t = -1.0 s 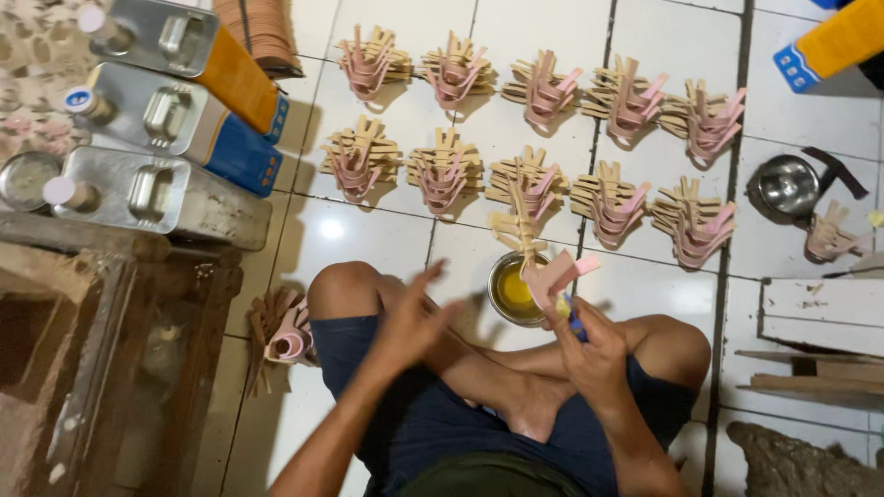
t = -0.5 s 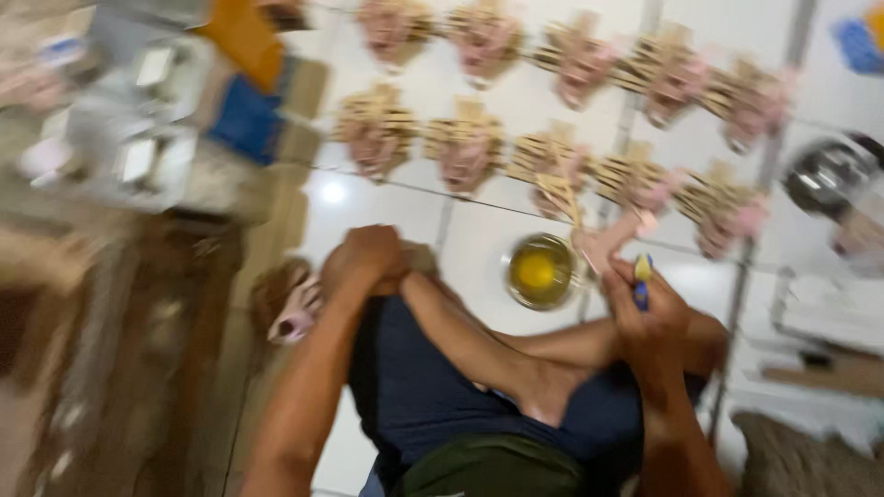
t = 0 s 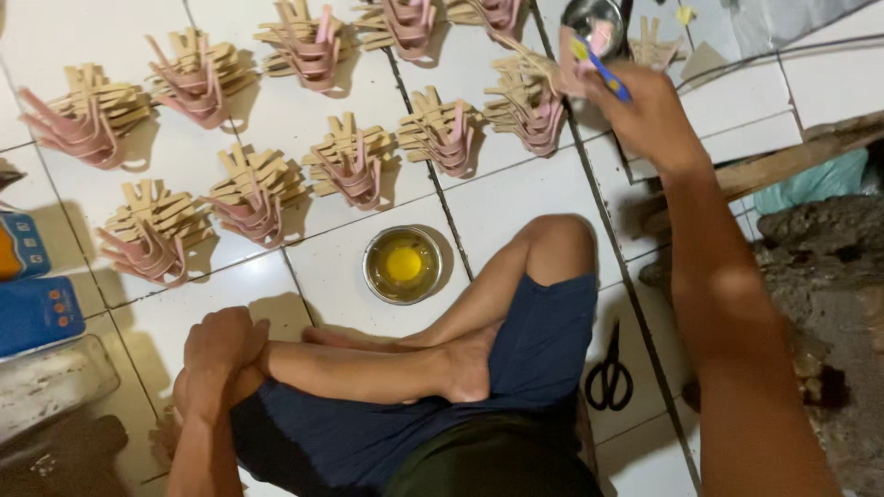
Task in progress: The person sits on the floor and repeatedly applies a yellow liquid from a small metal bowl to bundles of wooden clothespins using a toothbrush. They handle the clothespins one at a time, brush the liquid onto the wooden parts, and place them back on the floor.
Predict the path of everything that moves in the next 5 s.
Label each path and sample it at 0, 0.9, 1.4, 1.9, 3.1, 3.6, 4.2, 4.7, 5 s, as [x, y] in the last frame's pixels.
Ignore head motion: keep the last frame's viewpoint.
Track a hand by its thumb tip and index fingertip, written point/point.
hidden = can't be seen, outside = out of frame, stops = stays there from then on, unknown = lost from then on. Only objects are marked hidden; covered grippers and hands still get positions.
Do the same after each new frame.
blue toothbrush: [602, 70] [521, 69] [545, 113] [453, 259] [311, 332] [323, 360] [384, 344] [363, 338] [411, 283]
pink and tan woven strap piece: [559, 69] [520, 84] [518, 101] stops
pink and tan woven strap piece: hidden hidden hidden hidden [245, 432] [275, 369] [320, 382] [332, 372] [370, 361]
left hand: [275, 312]/[251, 323] [286, 305]/[264, 323] [281, 305]/[261, 318] [154, 440]/[94, 432] [161, 490]/[154, 474] [270, 368]/[290, 354] [292, 397]/[294, 369] [327, 388]/[340, 361] [376, 400]/[362, 359]
right hand: [584, 83]/[582, 70] [517, 74]/[516, 77] [533, 116]/[526, 99] [420, 254]/[419, 245] [282, 380]/[276, 370] [306, 375]/[290, 354] [352, 386]/[347, 351] [355, 379]/[343, 339] [382, 340]/[383, 313]

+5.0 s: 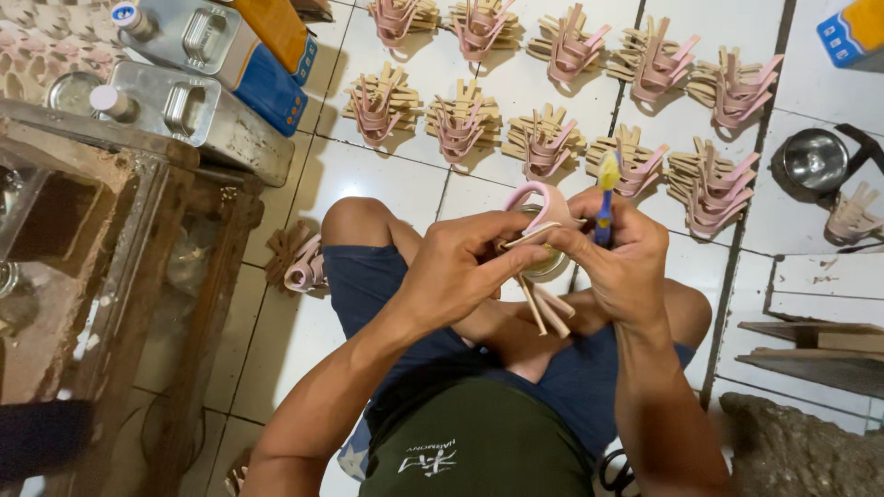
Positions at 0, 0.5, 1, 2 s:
blue toothbrush: [605, 204] [623, 216] [656, 255] [625, 248]
pink and tan woven strap piece: [539, 237] [546, 232] [535, 253] [519, 265]
left hand: [538, 255]/[539, 229] [513, 278]/[537, 257] [507, 252]/[500, 226] [508, 276]/[510, 225]
right hand: [552, 233]/[563, 217] [612, 225]/[590, 225] [579, 246]/[587, 238] [558, 252]/[565, 240]

